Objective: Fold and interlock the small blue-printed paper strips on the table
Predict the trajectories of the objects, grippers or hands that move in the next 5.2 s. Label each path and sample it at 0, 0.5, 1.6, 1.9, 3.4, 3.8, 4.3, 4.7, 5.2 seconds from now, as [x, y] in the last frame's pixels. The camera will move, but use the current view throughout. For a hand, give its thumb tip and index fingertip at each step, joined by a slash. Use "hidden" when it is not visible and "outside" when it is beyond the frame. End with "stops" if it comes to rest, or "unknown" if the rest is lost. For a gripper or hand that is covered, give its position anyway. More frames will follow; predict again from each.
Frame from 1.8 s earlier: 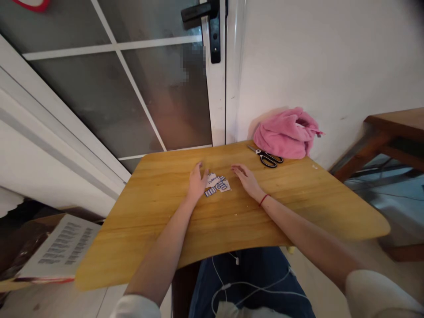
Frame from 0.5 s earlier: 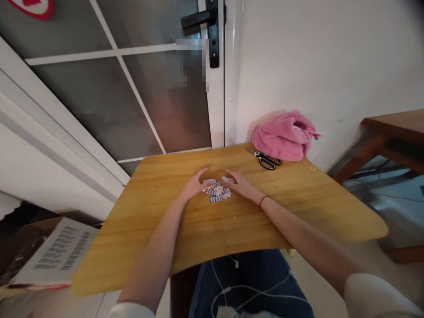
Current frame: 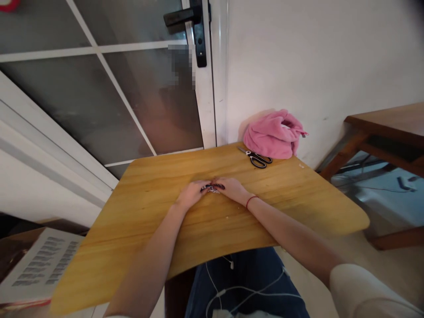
left hand: [209, 189]/[214, 183] [203, 176]/[205, 172] [206, 175]/[208, 173] [205, 178]/[208, 173] [207, 178]/[210, 175] [209, 207]/[210, 180] [212, 184]/[216, 179] [203, 173]/[207, 171] [206, 203]/[205, 177]
right hand: [215, 187]/[210, 185] [221, 174]/[217, 172] [222, 172]/[217, 172] [223, 176]/[217, 166] [227, 173]/[218, 169] [217, 196]/[214, 179] [216, 182]/[210, 181] [228, 166]/[225, 173] [219, 198]/[217, 174]

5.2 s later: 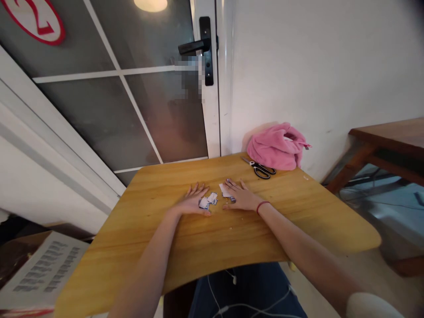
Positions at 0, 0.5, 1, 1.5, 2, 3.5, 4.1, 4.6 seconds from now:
bunch of blue-printed paper strips: [215, 198] [222, 203] [217, 204] [213, 204] [224, 201] [212, 202] [222, 195] [219, 189]
left hand: [209, 212]/[209, 186] [229, 211]/[219, 182] [220, 196]/[225, 192] [199, 179]/[207, 177] [231, 209]/[228, 192] [211, 176]/[212, 167] [227, 203]/[222, 185] [223, 181]/[225, 181]

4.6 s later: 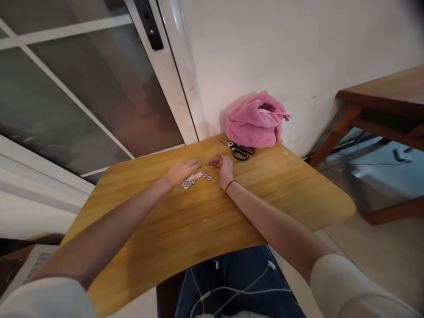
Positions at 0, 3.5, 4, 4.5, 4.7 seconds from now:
bunch of blue-printed paper strips: [194, 179] [186, 190] [182, 193] [157, 204] [163, 202]
left hand: [198, 169]/[201, 168] outside [229, 313]/[224, 313] [230, 298]/[229, 300] [222, 312]/[220, 312]

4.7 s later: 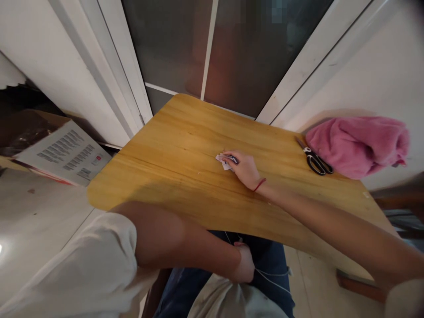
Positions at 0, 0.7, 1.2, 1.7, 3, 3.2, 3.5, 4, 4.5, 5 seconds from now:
bunch of blue-printed paper strips: [227, 161] [233, 166] [237, 165] [250, 165] [247, 169] [252, 178] [258, 178] [250, 175] [257, 177] [254, 176]
right hand: [226, 157]/[220, 154] [292, 90]/[282, 71] [224, 171]/[224, 152] [255, 154]/[246, 139] [238, 157]/[232, 147] [250, 181]/[243, 165] [260, 158]/[255, 146] [246, 178]/[244, 169] [254, 167]/[252, 163] [249, 179]/[246, 169]

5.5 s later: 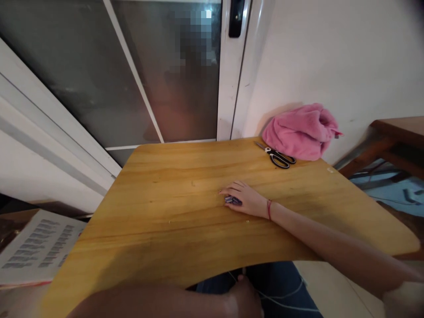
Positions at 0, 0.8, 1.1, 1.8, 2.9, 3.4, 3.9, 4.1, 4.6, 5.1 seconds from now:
bunch of blue-printed paper strips: [233, 201] [240, 203] [240, 200] [243, 198] [232, 189] [211, 188] [211, 186] [212, 187] [222, 193] [225, 193]
single white-backed paper strip: hidden hidden hidden hidden [243, 209] [241, 210] [241, 208] [241, 210] [243, 189] hidden
left hand: [257, 315]/[255, 310] [248, 211]/[240, 183] [250, 204]/[243, 180] [254, 196]/[247, 194] [235, 178]/[233, 188] [213, 170]/[213, 182] [214, 171]/[212, 183] [213, 171]/[213, 183] [219, 174]/[221, 188] [221, 179]/[227, 183]
right hand: [227, 205]/[219, 193] [252, 178]/[249, 171] [255, 175]/[252, 170] [261, 169]/[259, 166] [251, 176]/[246, 174] [236, 213]/[230, 194] [236, 212]/[230, 181] [236, 207]/[228, 183] [245, 186]/[245, 177] [233, 211]/[228, 192]

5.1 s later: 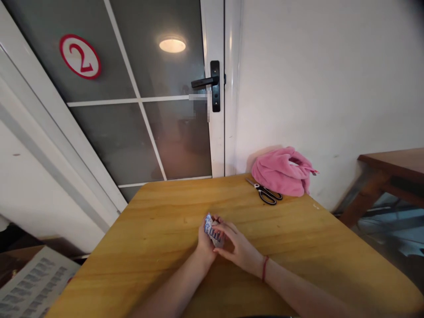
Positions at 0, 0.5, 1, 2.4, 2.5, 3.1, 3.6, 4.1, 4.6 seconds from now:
bunch of blue-printed paper strips: [213, 231] [216, 229] [223, 224] [227, 218] [227, 218] [227, 219] [229, 220] [229, 222] [229, 218]
left hand: [211, 216]/[215, 219] [215, 213]/[219, 218] [216, 211]/[217, 218] [222, 222]/[226, 212] [222, 223]/[225, 212] [222, 223]/[222, 205] [224, 226]/[226, 210] [227, 229]/[227, 206] [229, 226]/[226, 210]
right hand: [216, 250]/[212, 229] [223, 234]/[215, 223] [225, 228]/[221, 223] [233, 221]/[229, 216] [232, 222]/[229, 215] [230, 224]/[228, 218] [231, 224]/[230, 222] [230, 227]/[228, 223] [232, 223]/[228, 220]

